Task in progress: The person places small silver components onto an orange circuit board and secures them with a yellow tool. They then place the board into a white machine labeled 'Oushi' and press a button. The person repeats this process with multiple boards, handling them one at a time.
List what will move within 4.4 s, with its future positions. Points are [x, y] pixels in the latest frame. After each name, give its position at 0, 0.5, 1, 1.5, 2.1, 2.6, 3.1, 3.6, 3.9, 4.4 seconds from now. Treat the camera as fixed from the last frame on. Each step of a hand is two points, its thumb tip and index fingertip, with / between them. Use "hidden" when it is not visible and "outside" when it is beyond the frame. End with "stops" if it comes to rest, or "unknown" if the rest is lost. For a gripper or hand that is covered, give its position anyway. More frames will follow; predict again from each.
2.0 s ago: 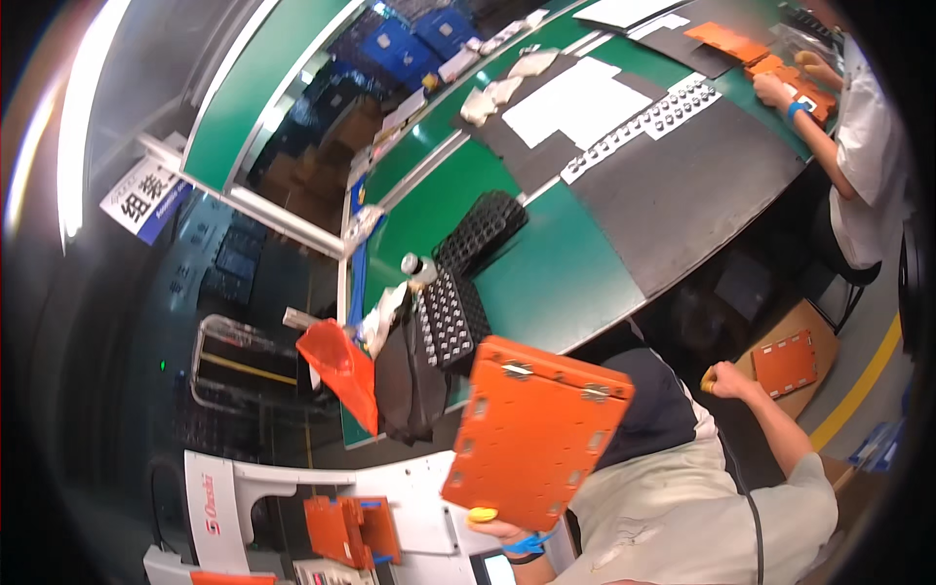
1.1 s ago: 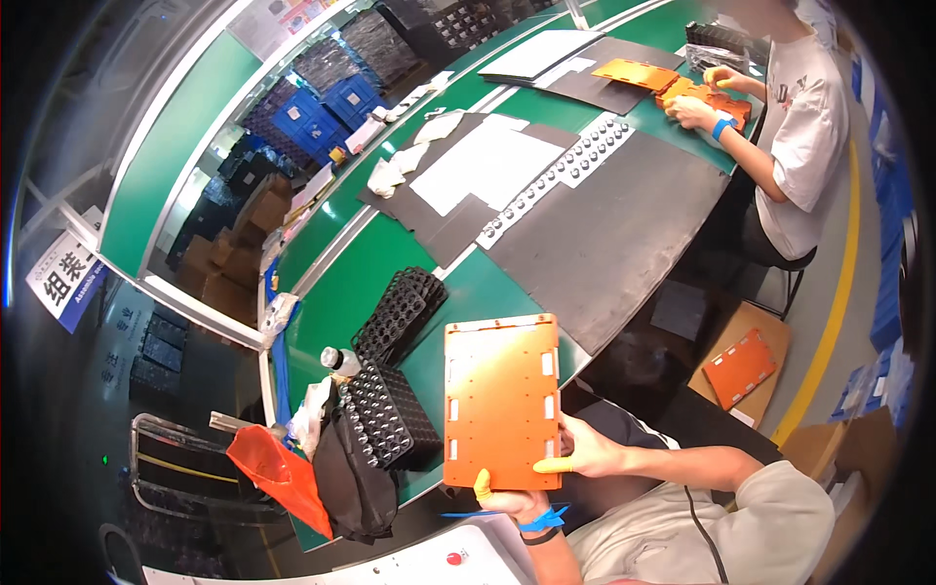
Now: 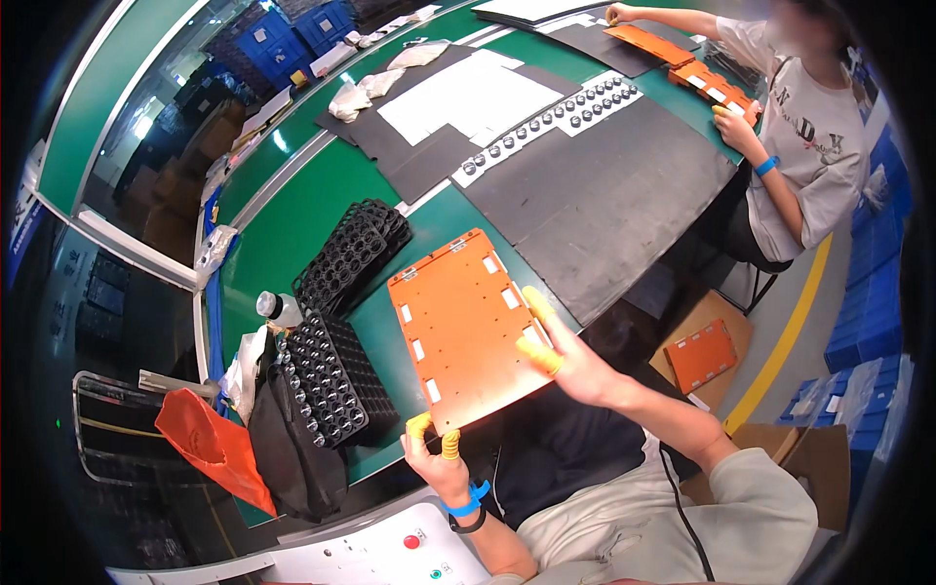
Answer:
orange hinged fixture: [468, 328] [450, 315] [457, 312] [425, 261] [426, 251] stops
white square plate with lens: hidden hidden hidden [474, 251] [474, 251] [471, 254] [494, 186] [595, 206] [593, 201] [566, 139]
white square plate with lens: hidden hidden hidden [496, 281] [496, 281] [491, 286] [517, 221] [570, 231] stops
left hand: [460, 424]/[437, 417] [468, 402]/[437, 402] [485, 399]/[451, 404] [482, 396]/[451, 401] [480, 394]/[450, 399] [481, 397]/[448, 401] [479, 399]/[445, 405] [485, 399]/[448, 406] [480, 402]/[440, 410] [483, 403]/[443, 415]
right hand: [519, 343]/[528, 294] [500, 368]/[492, 299] [524, 353]/[497, 325] [424, 183]/[431, 175] [433, 188]/[434, 181] [483, 252]/[501, 250] [510, 184]/[518, 183] [604, 220]/[612, 202] [595, 208]/[605, 192] [579, 139]/[570, 131]

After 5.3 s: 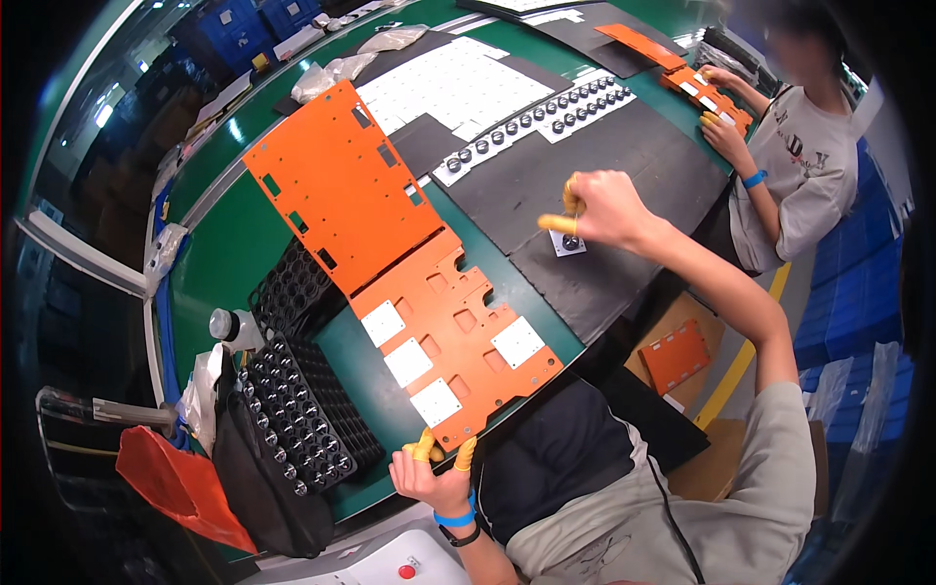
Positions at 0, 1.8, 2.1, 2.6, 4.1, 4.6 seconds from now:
white square plate with lens: [569, 241] [534, 132] stops
white square plate with lens: [518, 342] [512, 342] [530, 242] [554, 237] hidden [521, 139]
white square plate with lens: [436, 402] [431, 401] [422, 397] [487, 366] [483, 367] [485, 299]
left hand: [474, 433]/[429, 440] [419, 402]/[417, 420] [417, 400]/[412, 410] [489, 390]/[478, 385] [491, 397]/[478, 388] [463, 397]/[459, 391]
right hand: [543, 220]/[578, 209] [514, 327]/[536, 329] [553, 254]/[554, 244] [563, 236]/[566, 217] [502, 189]/[505, 172] [506, 300]/[518, 279]

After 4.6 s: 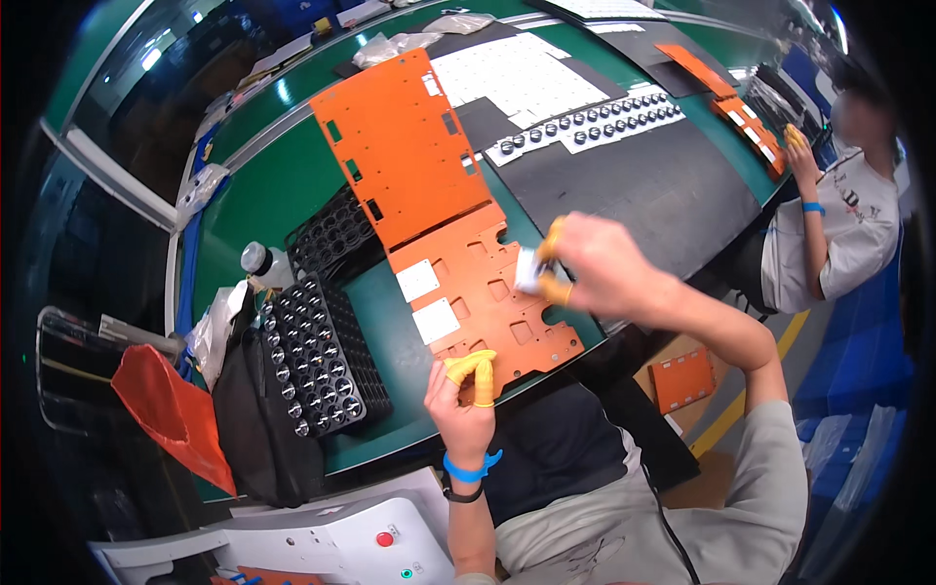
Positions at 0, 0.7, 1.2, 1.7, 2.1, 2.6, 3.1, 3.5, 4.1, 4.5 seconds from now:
white square plate with lens: [529, 272] [573, 151] [571, 146] [569, 144] [574, 141] [574, 141] [574, 141] hidden hidden hidden
white square plate with lens: [436, 320] [436, 320] [436, 320] [436, 320] [436, 320] [442, 316] [457, 331] [518, 242] stops
white square plate with lens: [418, 279] [418, 279] [418, 279] [418, 279] [418, 279] [421, 276] [468, 259] [526, 155] [551, 154] [553, 147]
left hand: [489, 363]/[487, 356] [501, 364]/[491, 354] [503, 366]/[494, 356] [504, 366]/[494, 356] [480, 356]/[459, 342] [408, 283]/[401, 299] [447, 267]/[472, 266] [513, 204]/[534, 204] stops
right hand: [549, 277]/[563, 261] [583, 150]/[576, 137] [580, 145]/[575, 133] [578, 145]/[573, 128] [524, 205]/[528, 180] [497, 306]/[517, 295] [501, 281]/[507, 254] [548, 168]/[557, 151] [561, 153]/[564, 144] [551, 151]/[556, 139]

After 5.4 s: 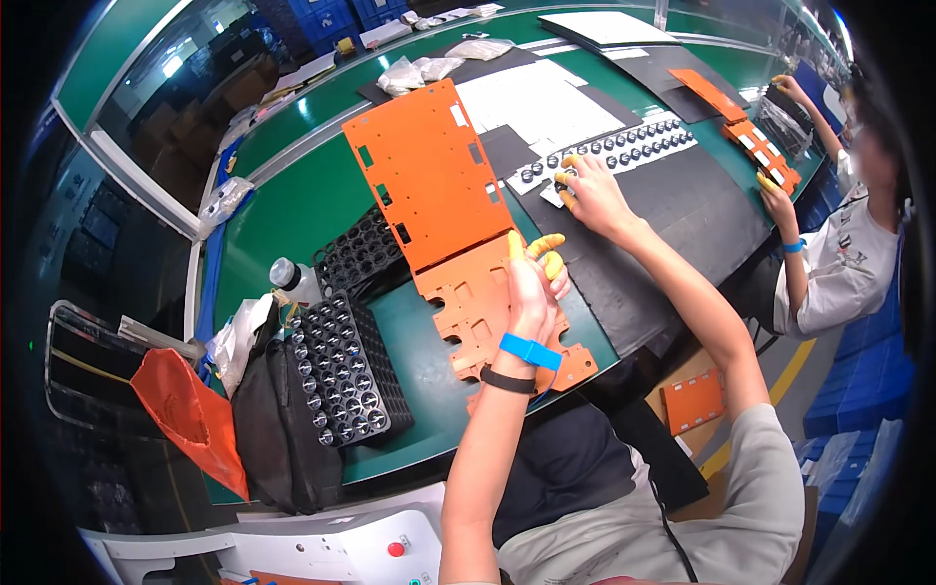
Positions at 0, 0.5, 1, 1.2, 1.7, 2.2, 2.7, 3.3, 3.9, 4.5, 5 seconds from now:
bunch of flat white square plates: hidden hidden hidden [492, 118] [457, 107] [476, 125] [477, 142] [481, 150] hidden hidden [481, 159]
left hand: [509, 227]/[561, 237] [517, 227]/[568, 240] [572, 236]/[593, 255] [608, 269]/[599, 279] [616, 310]/[601, 314] [618, 309]/[608, 313] [624, 311]/[614, 310] [621, 311]/[611, 310] [613, 309]/[604, 311] [609, 309]/[599, 306] [618, 310]/[607, 309]
right hand: [566, 194]/[560, 177] [562, 189]/[559, 175] [555, 182]/[548, 159] [530, 164]/[525, 146] [441, 140]/[456, 116] [439, 145]/[457, 122] [446, 159]/[450, 138] [435, 160]/[442, 154] [452, 165]/[457, 158] [438, 158]/[439, 156] [435, 167]/[437, 163]

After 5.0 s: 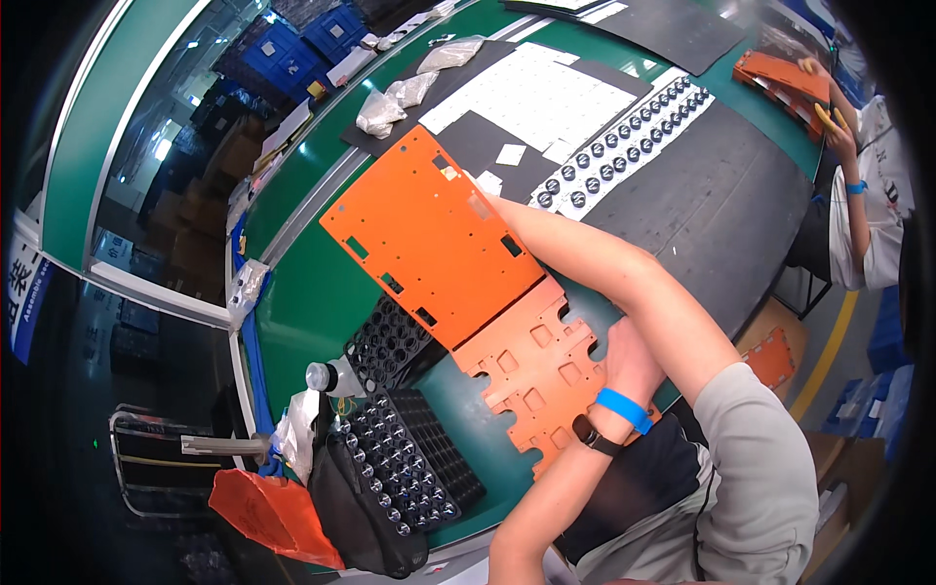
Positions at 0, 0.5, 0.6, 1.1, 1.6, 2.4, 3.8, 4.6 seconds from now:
orange hinged fixture: [782, 79] [782, 79] [782, 79] [782, 79] [782, 79] [782, 79] [720, 178] [725, 187]
bunch of flat white square plates: [488, 184] [493, 174] [499, 180] [536, 212] [523, 208] [495, 201] stops
left hand: [674, 331]/[661, 332] [676, 329]/[664, 331] [673, 328]/[660, 332] [664, 321]/[654, 319] [670, 315]/[652, 320] [658, 307]/[637, 314] [640, 282]/[630, 291] [642, 286]/[633, 296]
right hand: [443, 204]/[445, 198] [439, 187]/[439, 178] [438, 179]/[438, 170] [483, 205]/[486, 187] [490, 215]/[482, 197] [523, 216]/[516, 184] [753, 178]/[747, 179] [761, 188]/[755, 186]

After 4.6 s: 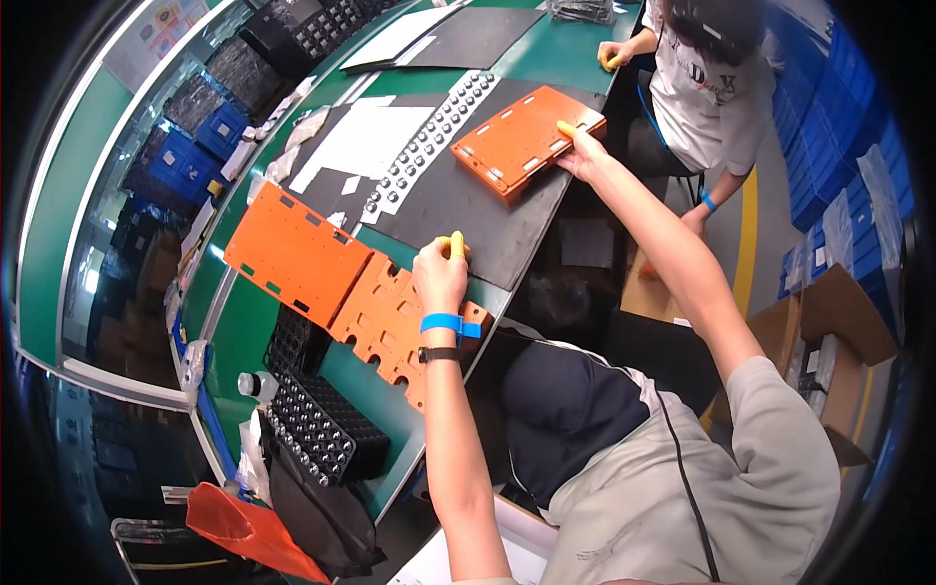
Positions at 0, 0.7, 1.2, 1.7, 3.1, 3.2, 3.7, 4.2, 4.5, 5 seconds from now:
orange hinged fixture: [528, 140] [531, 141] [527, 143] [528, 144] [495, 235] [493, 274] [471, 505] hidden hidden hidden
left hand: [455, 236]/[457, 248] [455, 238]/[457, 247] [452, 238]/[456, 250] [451, 240]/[456, 250] [431, 297]/[434, 267] [450, 332]/[439, 302] [449, 584]/[433, 557] unknown
right hand: [555, 124]/[555, 126] [557, 124]/[553, 126] [557, 126]/[550, 129] [558, 127]/[552, 129] [581, 201]/[566, 196] [600, 231]/[570, 218] [534, 317]/[496, 306] outside unknown

